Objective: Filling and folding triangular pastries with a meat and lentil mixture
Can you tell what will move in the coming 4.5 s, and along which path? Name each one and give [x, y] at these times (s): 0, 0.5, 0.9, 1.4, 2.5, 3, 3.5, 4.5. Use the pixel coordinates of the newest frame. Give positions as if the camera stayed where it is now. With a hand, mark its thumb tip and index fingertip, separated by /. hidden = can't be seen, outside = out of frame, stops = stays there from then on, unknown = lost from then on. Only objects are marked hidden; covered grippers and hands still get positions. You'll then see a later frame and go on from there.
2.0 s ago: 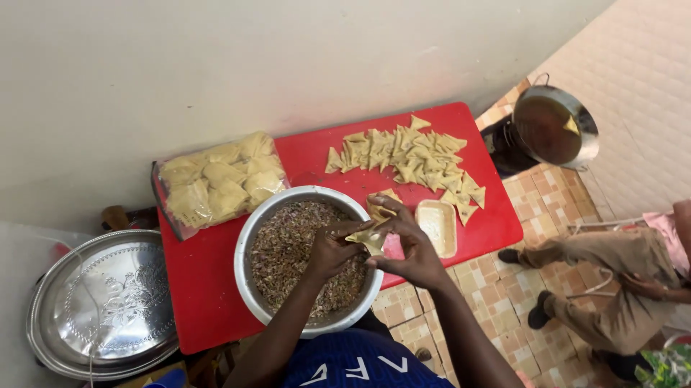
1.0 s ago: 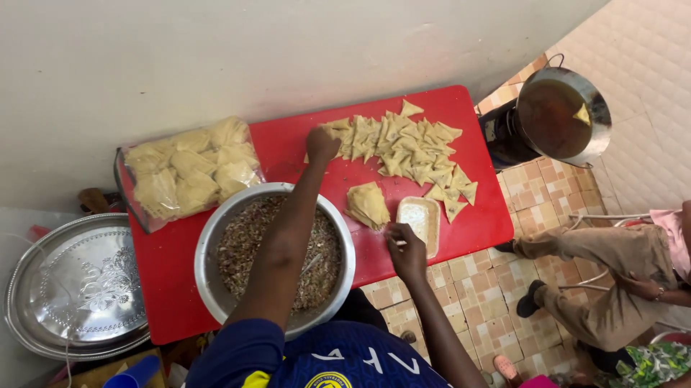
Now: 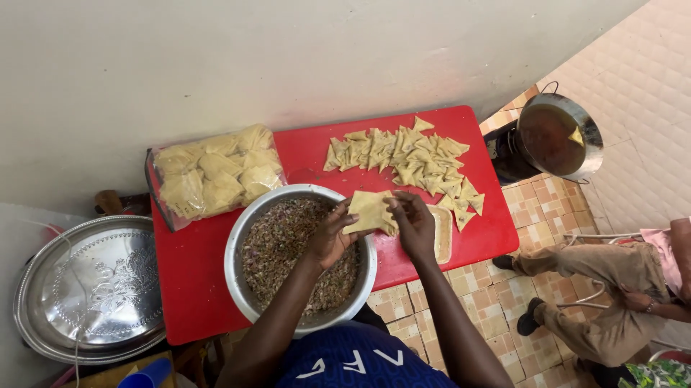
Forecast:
pastry dough pocket: [370, 211] [325, 229] [299, 229] [287, 236] [254, 253] [251, 253] [274, 254] [281, 253]
metal spoon: [326, 270] [326, 270] [326, 270] [326, 270] hidden [325, 269] [319, 263] [305, 246]
left hand: [360, 215]/[364, 197] [320, 237]/[317, 223] [296, 241]/[289, 221] [275, 249]/[266, 226] [262, 283]/[246, 235] [261, 274]/[243, 232] [282, 273]/[272, 231] [287, 276]/[281, 243]
right hand: [392, 203]/[393, 192] [321, 235]/[324, 215] [302, 237]/[307, 218] [294, 233]/[301, 216] [312, 269]/[310, 267] [330, 275]/[323, 269] [310, 239]/[307, 236] [313, 255]/[306, 248]

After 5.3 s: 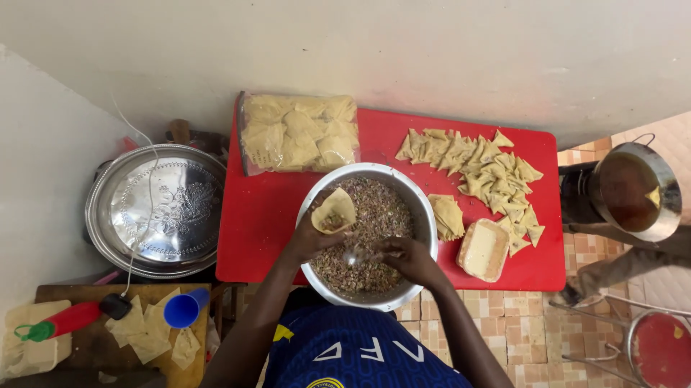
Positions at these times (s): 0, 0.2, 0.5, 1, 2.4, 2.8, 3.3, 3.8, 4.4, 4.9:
pastry dough pocket: [334, 213] [358, 227] [371, 221] [382, 222] [449, 233] [433, 238] [441, 249] [424, 233] [426, 228] [446, 152]
left hand: [348, 240]/[342, 204] [371, 257]/[364, 188] [382, 249]/[378, 234] [389, 247]/[393, 228] [450, 237]/[447, 221] [432, 243]/[436, 225] [434, 258]/[437, 231] [420, 238]/[421, 220] [416, 214]/[413, 198] [451, 163]/[447, 162]
right hand: [380, 260]/[380, 249] [366, 233]/[378, 202] [386, 208]/[395, 187] [397, 249]/[386, 212] [461, 268]/[471, 258] [474, 255]/[493, 263] [436, 269]/[455, 247] [437, 245]/[442, 233] [415, 250]/[445, 245] [483, 257]/[495, 245]

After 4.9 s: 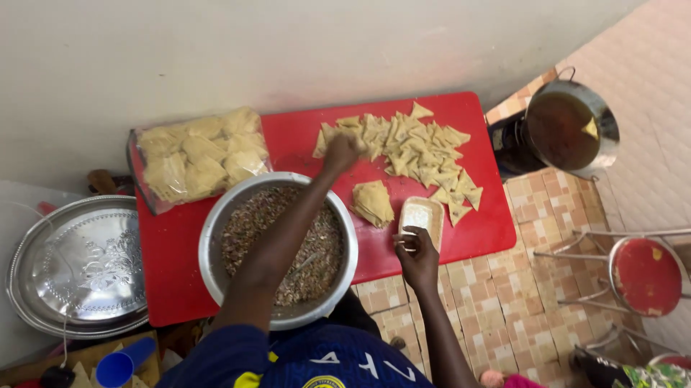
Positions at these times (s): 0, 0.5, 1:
pastry dough wrapper: [371, 200] [368, 194] [347, 189]
left hand: [360, 151]/[358, 150] [359, 162]/[352, 153] [333, 212]/[337, 191]
right hand: [395, 243]/[405, 228] [379, 209]/[377, 197] [355, 201]/[354, 186]

